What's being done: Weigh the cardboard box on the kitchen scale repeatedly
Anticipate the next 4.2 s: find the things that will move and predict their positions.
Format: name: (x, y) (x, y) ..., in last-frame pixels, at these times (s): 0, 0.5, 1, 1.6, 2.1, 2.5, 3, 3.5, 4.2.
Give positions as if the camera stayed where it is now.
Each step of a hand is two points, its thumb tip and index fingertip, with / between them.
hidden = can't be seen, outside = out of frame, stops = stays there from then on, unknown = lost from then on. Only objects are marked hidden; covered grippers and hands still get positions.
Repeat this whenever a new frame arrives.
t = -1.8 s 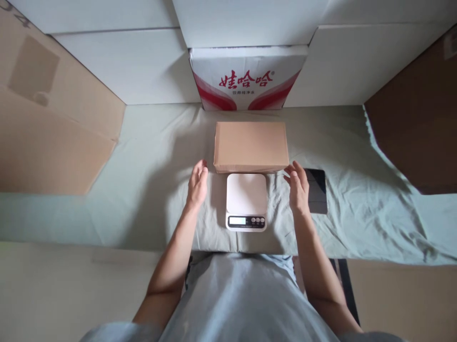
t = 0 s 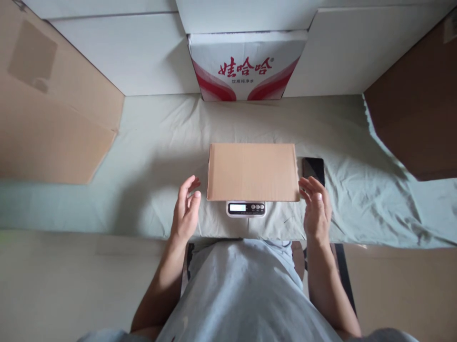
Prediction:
small brown cardboard box: (253, 172) (253, 172) (254, 167) (253, 127) (251, 133) (251, 133) (251, 133) (252, 132) (252, 170)
left hand: (198, 192)/(195, 177) (203, 193)/(199, 177) (213, 189)/(206, 174) (220, 144)/(213, 134) (208, 146)/(210, 141) (209, 167)/(209, 160) (209, 164)/(209, 160) (218, 138)/(220, 133) (211, 191)/(209, 174)
right hand: (317, 193)/(310, 179) (311, 193)/(306, 178) (303, 187)/(300, 171) (291, 143)/(294, 129) (291, 149)/(289, 141) (289, 160)/(286, 155) (286, 160)/(285, 155) (289, 143)/(279, 137) (295, 194)/(291, 178)

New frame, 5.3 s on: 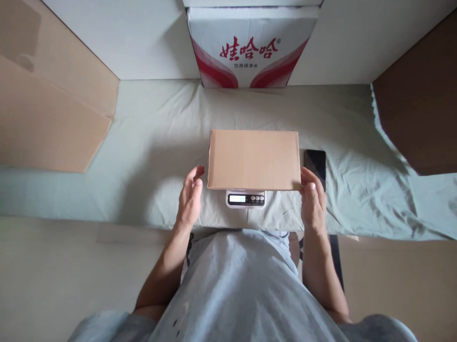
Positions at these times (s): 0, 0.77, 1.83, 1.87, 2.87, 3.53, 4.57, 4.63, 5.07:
small brown cardboard box: (254, 160) (263, 109) (255, 122) (255, 122) (252, 157) (254, 160) (262, 136) (264, 122) (253, 119)
left hand: (198, 180)/(199, 166) (221, 129)/(218, 118) (197, 136)/(203, 136) (199, 135)/(205, 135) (207, 185)/(206, 171) (183, 182)/(181, 166) (213, 170)/(207, 149) (213, 160)/(207, 138) (218, 133)/(216, 125)
right hand: (310, 183)/(303, 170) (303, 136)/(299, 123) (307, 143)/(298, 136) (306, 143)/(298, 136) (303, 189)/(297, 173) (329, 191)/(320, 171) unknown

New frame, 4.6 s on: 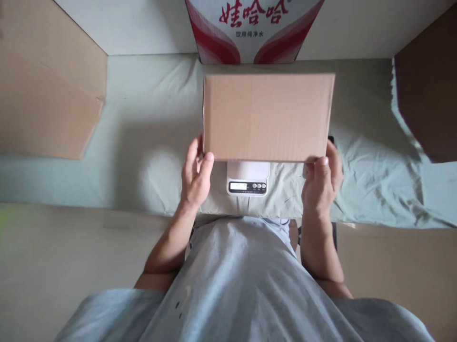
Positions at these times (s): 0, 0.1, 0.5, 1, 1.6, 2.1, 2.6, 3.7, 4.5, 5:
small brown cardboard box: (267, 117) (270, 100) (257, 99) (256, 103) (256, 103) (264, 85) (258, 141) (258, 143) (260, 130) (260, 96)
left hand: (213, 154)/(206, 132) (213, 142)/(206, 119) (219, 114)/(216, 106) (201, 126)/(206, 123) (199, 126)/(205, 127) (207, 122)/(213, 112) (208, 173)/(208, 159) (185, 169)/(180, 151) (208, 160)/(207, 141) (219, 106)/(219, 101)

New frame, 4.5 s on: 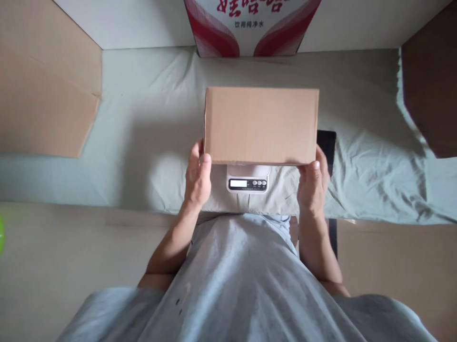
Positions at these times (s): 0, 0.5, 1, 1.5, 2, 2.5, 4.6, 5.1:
small brown cardboard box: (261, 125) (260, 90) (257, 96) (257, 96) (268, 85) (256, 137) (260, 92) (257, 97)
left hand: (207, 156)/(205, 137) (217, 101)/(218, 95) unknown
right hand: (316, 164)/(310, 142) (308, 111)/(301, 96) (312, 121)/(300, 116) (307, 121)/(298, 115) (328, 134)/(316, 115) (305, 176)/(297, 158) unknown

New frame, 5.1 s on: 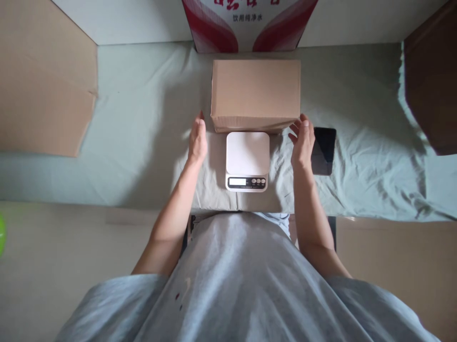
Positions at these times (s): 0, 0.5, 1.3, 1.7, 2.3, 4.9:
small brown cardboard box: (256, 94) (256, 94) (262, 110) (254, 137) stops
right hand: (306, 122)/(299, 114) (305, 126)/(298, 121) (315, 162)/(309, 138) (300, 180)/(296, 158) (332, 175)/(325, 152) (304, 130)/(297, 121)

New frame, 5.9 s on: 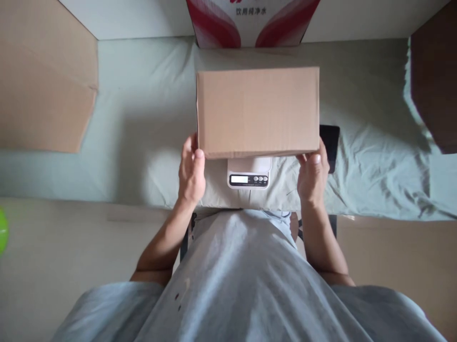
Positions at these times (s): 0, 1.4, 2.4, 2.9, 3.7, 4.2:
small brown cardboard box: (258, 112) (258, 134) (269, 74) (256, 86) stops
left hand: (197, 152)/(197, 130) (183, 157)/(188, 146) unknown
right hand: (317, 163)/(306, 136) (314, 163)/(303, 148) (345, 124)/(321, 99) (305, 105)/(295, 90) (305, 122)/(297, 115) (306, 109)/(295, 98)

